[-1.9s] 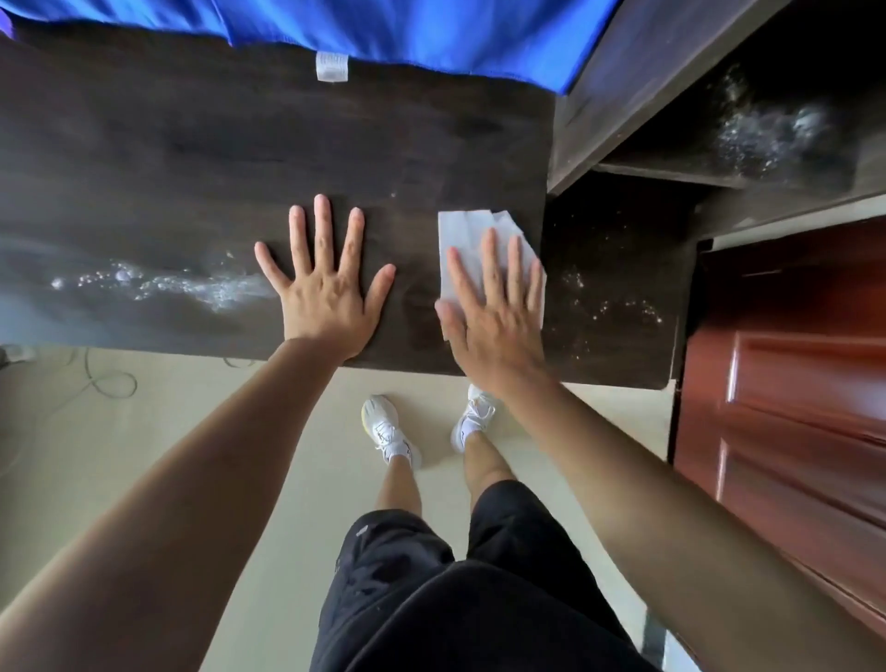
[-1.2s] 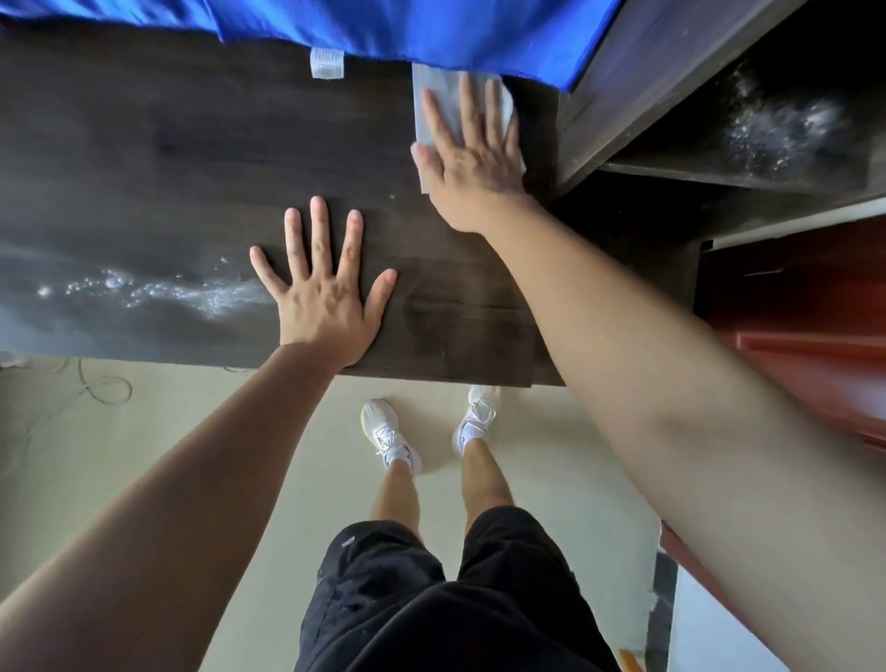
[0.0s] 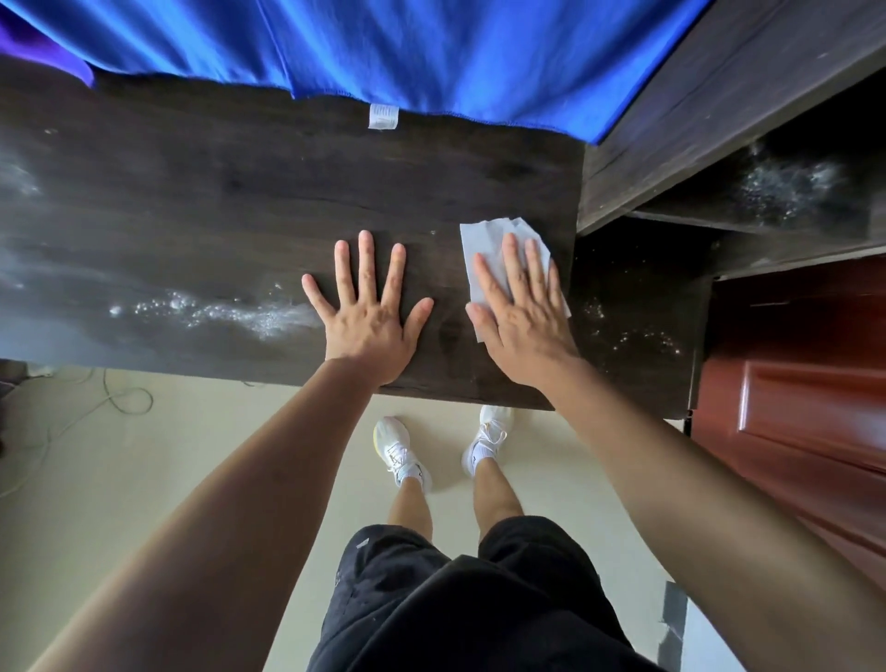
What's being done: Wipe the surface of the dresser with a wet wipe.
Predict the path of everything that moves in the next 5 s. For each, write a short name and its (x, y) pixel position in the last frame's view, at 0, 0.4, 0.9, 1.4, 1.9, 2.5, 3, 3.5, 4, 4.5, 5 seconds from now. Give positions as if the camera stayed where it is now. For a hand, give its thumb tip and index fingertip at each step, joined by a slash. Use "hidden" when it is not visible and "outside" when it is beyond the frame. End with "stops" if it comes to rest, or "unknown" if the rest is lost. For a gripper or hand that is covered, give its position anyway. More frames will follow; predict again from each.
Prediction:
white wet wipe: (509, 270) (495, 283) (456, 220) (355, 333) (501, 351) (361, 321) (88, 303) (359, 286) (247, 320) (406, 311) (281, 211)
left hand: (424, 297)/(394, 248) (368, 303)/(342, 262) (248, 297)/(222, 257) (262, 290)/(245, 248) (267, 289)/(248, 246) (166, 301)/(141, 248) outside (63, 312)/(38, 266) (59, 313)/(39, 265) (59, 312)/(37, 263) (50, 281)/(36, 239)
right hand: (477, 305)/(484, 256) (455, 322)/(468, 271) (416, 253)/(422, 206) (329, 378)/(321, 334) (451, 379)/(469, 331) (307, 358)/(321, 306) (38, 356)/(40, 296) (306, 305)/(331, 261) (211, 366)/(215, 316) (331, 306)/(390, 274) (240, 255)/(254, 205)

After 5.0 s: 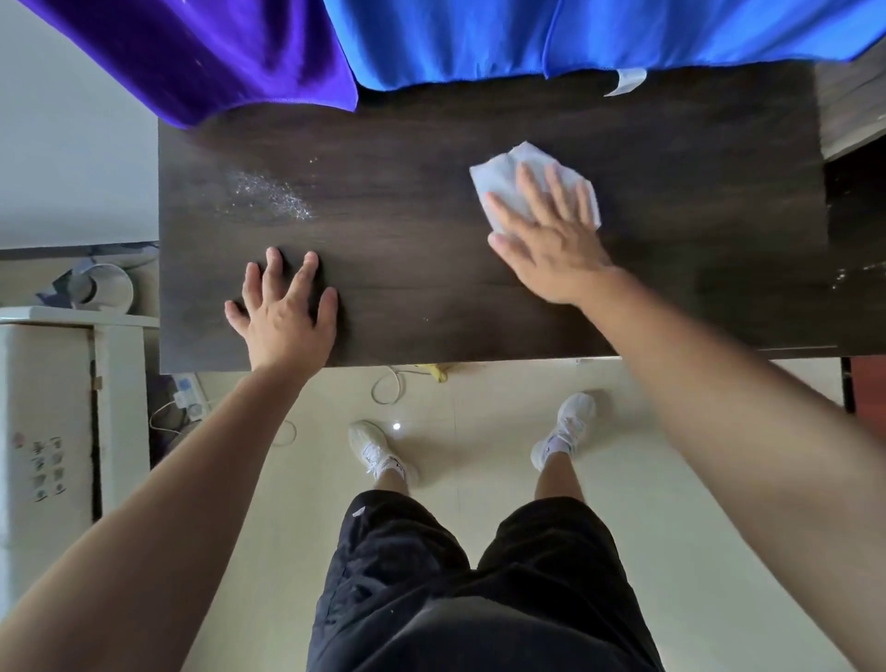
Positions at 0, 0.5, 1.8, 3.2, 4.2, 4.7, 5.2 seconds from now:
white wet wipe: (533, 191) (425, 252) (314, 137) (183, 175) (406, 307) (340, 321) (499, 296)
left hand: (329, 293)/(309, 259) (329, 288)/(309, 255) (255, 272)/(223, 242) (234, 319)/(194, 287) (236, 328)/(196, 289) stops
right hand: (498, 239)/(494, 194) (396, 305)/(393, 256) (282, 179)/(279, 135) (176, 217)/(149, 192) (388, 344)/(380, 301) (320, 359)/(307, 318) (456, 316)/(473, 274)

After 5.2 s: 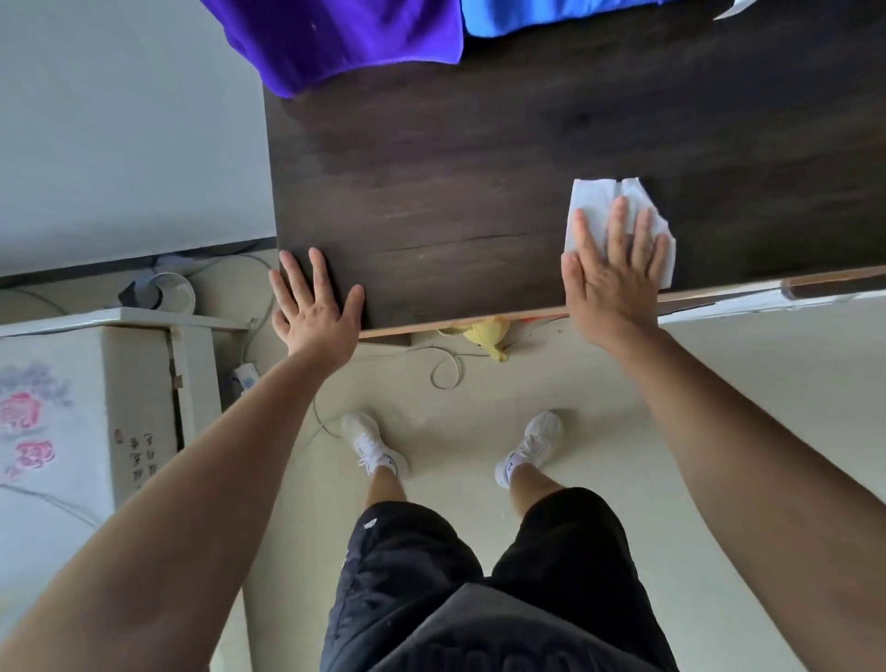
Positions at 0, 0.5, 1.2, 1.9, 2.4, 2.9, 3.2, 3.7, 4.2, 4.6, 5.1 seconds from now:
white wet wipe: (617, 233) (352, 280) (318, 264) (657, 245) (869, 203) outside outside outside outside outside outside
left hand: (357, 288)/(312, 252) (285, 283)/(283, 243) (288, 214)/(282, 171) (493, 254)/(500, 202) (720, 222)/(717, 173) (806, 187)/(804, 138) (805, 186)/(802, 136) (855, 239)/(828, 190) outside outside outside
right hand: (573, 257)/(583, 216) (324, 317)/(322, 272) (285, 304)/(286, 262) (608, 259)/(636, 221) (811, 222)/(829, 181) (878, 195)/outside outside outside outside outside outside

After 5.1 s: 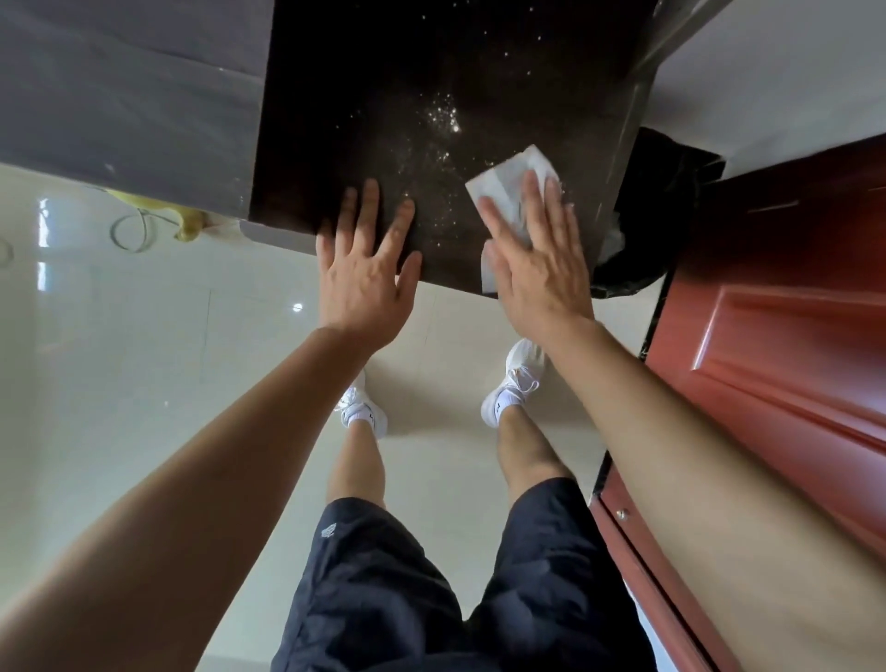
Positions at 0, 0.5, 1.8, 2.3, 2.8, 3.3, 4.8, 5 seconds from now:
white wet wipe: (515, 208) (554, 239) (540, 150) (498, 128) (441, 23) outside (396, 17) (381, 60)
left hand: (413, 253)/(398, 204) (416, 257)/(402, 204) (417, 256)/(405, 203) (417, 258)/(406, 205) (417, 256)/(408, 204) (418, 255)/(409, 203) (342, 287)/(328, 245) (318, 278)/(296, 236)
right hand: (497, 243)/(491, 195) (524, 279)/(533, 232) (495, 193)/(534, 131) (472, 187)/(478, 122) (407, 79)/(403, 16) outside (379, 80)/(363, 16) (365, 126)/(349, 66)

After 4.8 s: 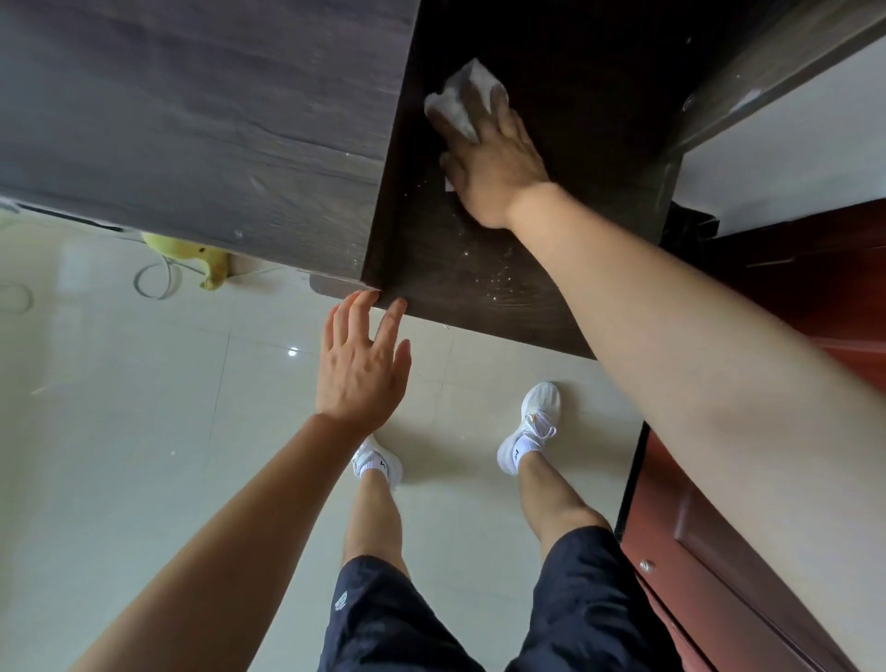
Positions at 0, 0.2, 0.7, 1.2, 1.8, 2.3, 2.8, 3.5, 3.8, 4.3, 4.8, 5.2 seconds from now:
white wet wipe: (465, 108) (450, 141) (440, 200) (556, 235) (595, 301) (541, 269) (468, 266) (503, 274) (574, 289) (554, 281) (514, 281) (573, 280)
left hand: (400, 338)/(388, 299) (377, 330)/(358, 291) (385, 332)/(362, 293) (390, 337)/(363, 295) (399, 337)/(365, 291) (403, 336)/(365, 290) (399, 341)/(365, 293) (398, 345)/(367, 292) (402, 342)/(367, 290) (393, 345)/(367, 293) (393, 354)/(369, 296) (406, 367)/(402, 316)
right hand: (447, 157)/(434, 106) (432, 195)/(419, 145) (407, 270)/(408, 204) (512, 290)/(525, 230) (545, 369)/(557, 294) (539, 298)/(528, 256) (460, 292)/(458, 250) (465, 286)/(474, 238) (537, 310)/(549, 263) (527, 300)/(547, 261) (507, 315)/(517, 303) (564, 300)/(578, 289)

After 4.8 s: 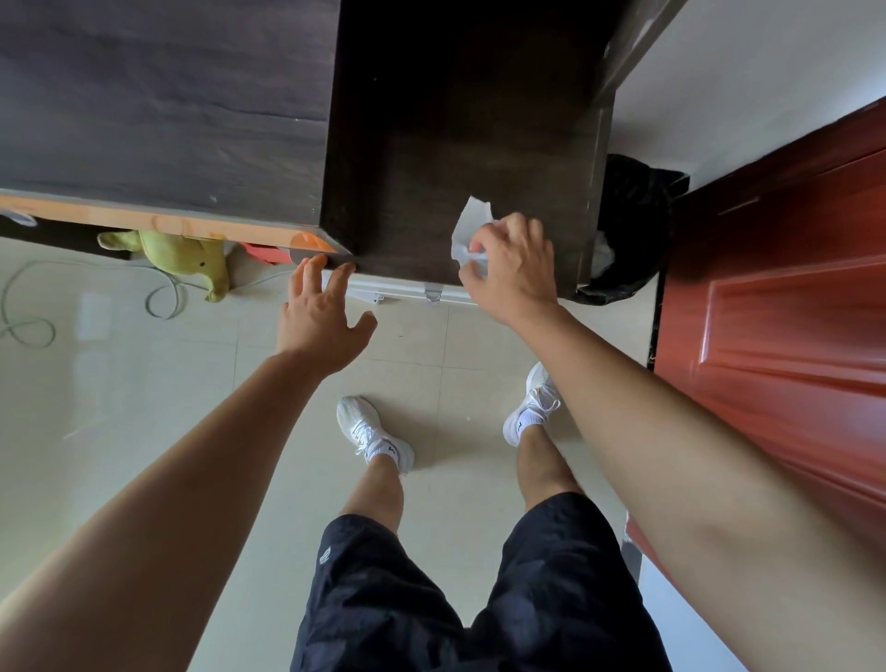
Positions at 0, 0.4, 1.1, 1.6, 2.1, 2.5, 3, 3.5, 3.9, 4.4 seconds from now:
white wet wipe: (473, 233) (508, 207) outside outside outside outside outside outside outside outside
left hand: (372, 311)/(346, 263) (375, 305)/(367, 262) outside outside outside (398, 24)/outside (338, 121)/(335, 36) (338, 133)/(336, 46) (341, 131)/(341, 38) (341, 135)/(343, 44)
right hand: (472, 264)/(480, 253) (503, 226)/(515, 215) outside outside outside outside outside outside outside outside

